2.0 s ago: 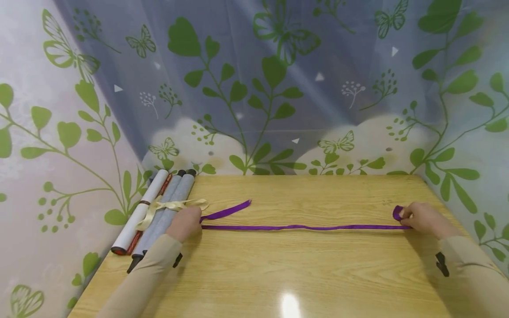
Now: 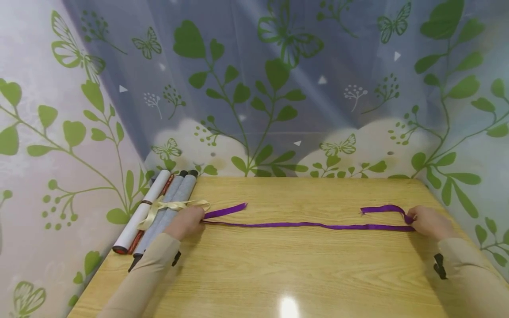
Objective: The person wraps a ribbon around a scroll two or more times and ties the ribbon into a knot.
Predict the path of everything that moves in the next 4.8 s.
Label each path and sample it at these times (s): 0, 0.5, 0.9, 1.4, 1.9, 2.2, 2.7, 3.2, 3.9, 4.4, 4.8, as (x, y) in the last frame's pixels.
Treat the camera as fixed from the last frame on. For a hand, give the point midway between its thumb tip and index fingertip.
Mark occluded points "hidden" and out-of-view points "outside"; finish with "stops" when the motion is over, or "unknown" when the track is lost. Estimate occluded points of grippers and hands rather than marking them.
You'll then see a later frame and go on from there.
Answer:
left hand: (205, 222) (198, 221) (199, 223) (196, 215) (197, 215) (198, 209) (182, 200) (170, 202) (154, 211) (150, 216) (144, 215)
right hand: (402, 219) (410, 223) (414, 224) (411, 221) (410, 222) (408, 215) (391, 207) (378, 204) (372, 204) (371, 203) (368, 203)

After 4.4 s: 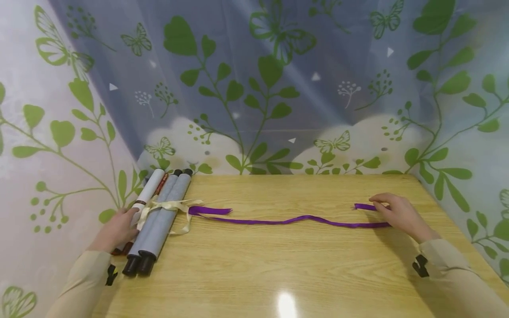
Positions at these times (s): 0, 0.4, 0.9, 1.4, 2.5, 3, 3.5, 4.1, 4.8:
white scroll with red edge: (142, 206) (142, 206) (141, 206) (141, 201) (170, 189) (209, 187) (236, 192) (272, 197) (288, 202)
left hand: (144, 216) (138, 216) (138, 221) (138, 216) (168, 206) (202, 205) (231, 207) (267, 210) (291, 210)
right hand: (366, 199) (362, 200) (360, 200) (356, 202) (334, 208) (317, 208) (302, 210) (278, 200) (290, 204)

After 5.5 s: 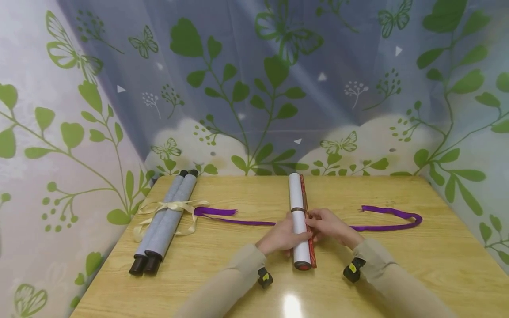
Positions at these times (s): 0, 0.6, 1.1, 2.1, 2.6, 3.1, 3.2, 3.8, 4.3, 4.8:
purple ribbon: (355, 228) (310, 219) (310, 219) (302, 214) (300, 214) (300, 213) (300, 213) (307, 207) (299, 190) (301, 200)
left hand: (303, 223) (293, 215) (288, 218) (289, 210) (281, 210) (267, 202) (270, 200) (291, 193) (294, 181) (291, 181)
right hand: (301, 217) (309, 213) (307, 215) (309, 210) (313, 210) (324, 205) (323, 202) (310, 188) (293, 186) (291, 183)

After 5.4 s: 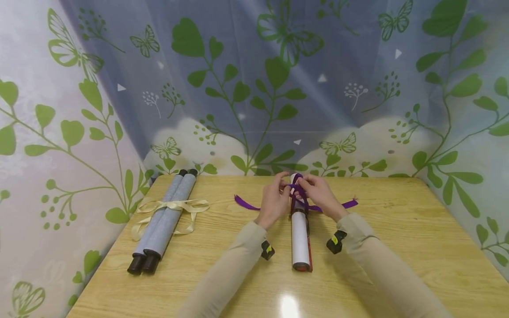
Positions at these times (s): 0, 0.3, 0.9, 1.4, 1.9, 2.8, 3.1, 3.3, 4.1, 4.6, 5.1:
purple ribbon: (299, 193) (299, 191) (299, 192) (299, 194) (298, 198) (296, 196) (297, 195) (298, 197) (300, 207) stops
left hand: (288, 178) (288, 178) (292, 194) (294, 195) (291, 194) (271, 181) (270, 188) (266, 191) (250, 198) (238, 195) (250, 197)
right hand: (296, 181) (297, 180) (295, 182) (297, 182) (300, 180) (331, 169) (345, 169) (349, 172) (360, 189) (360, 190) (355, 191)

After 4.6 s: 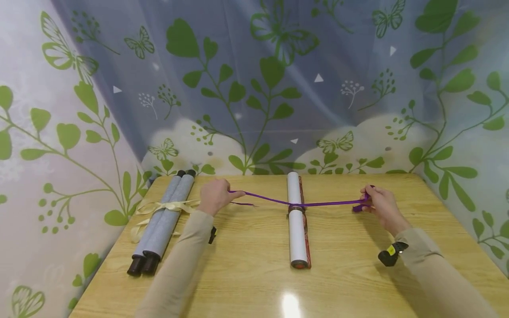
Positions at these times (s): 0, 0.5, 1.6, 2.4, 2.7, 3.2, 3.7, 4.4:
left hand: (236, 194) (248, 196) (283, 200) (265, 187) (271, 180) (277, 178) (279, 178) (284, 182)
right hand: (358, 187) (353, 188) (307, 204) (337, 191) (341, 189) (345, 176) (353, 169) (331, 157)

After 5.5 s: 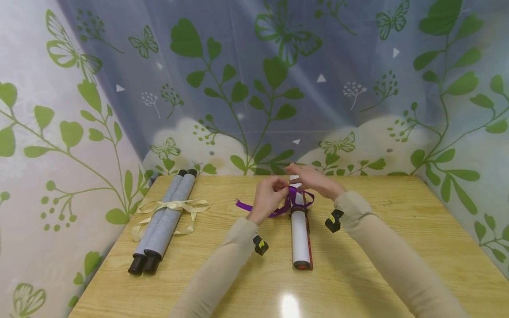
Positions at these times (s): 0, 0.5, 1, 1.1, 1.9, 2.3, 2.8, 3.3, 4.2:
purple ribbon: (296, 199) (296, 198) (296, 198) (296, 198) (292, 196) (292, 196) (298, 198) (306, 200) (307, 204)
left hand: (286, 186) (287, 184) (278, 190) (277, 194) (263, 181) (259, 178) (290, 191) (311, 203) (318, 206)
right hand: (286, 167) (288, 183) (289, 180) (290, 180) (291, 179) (293, 178) stops

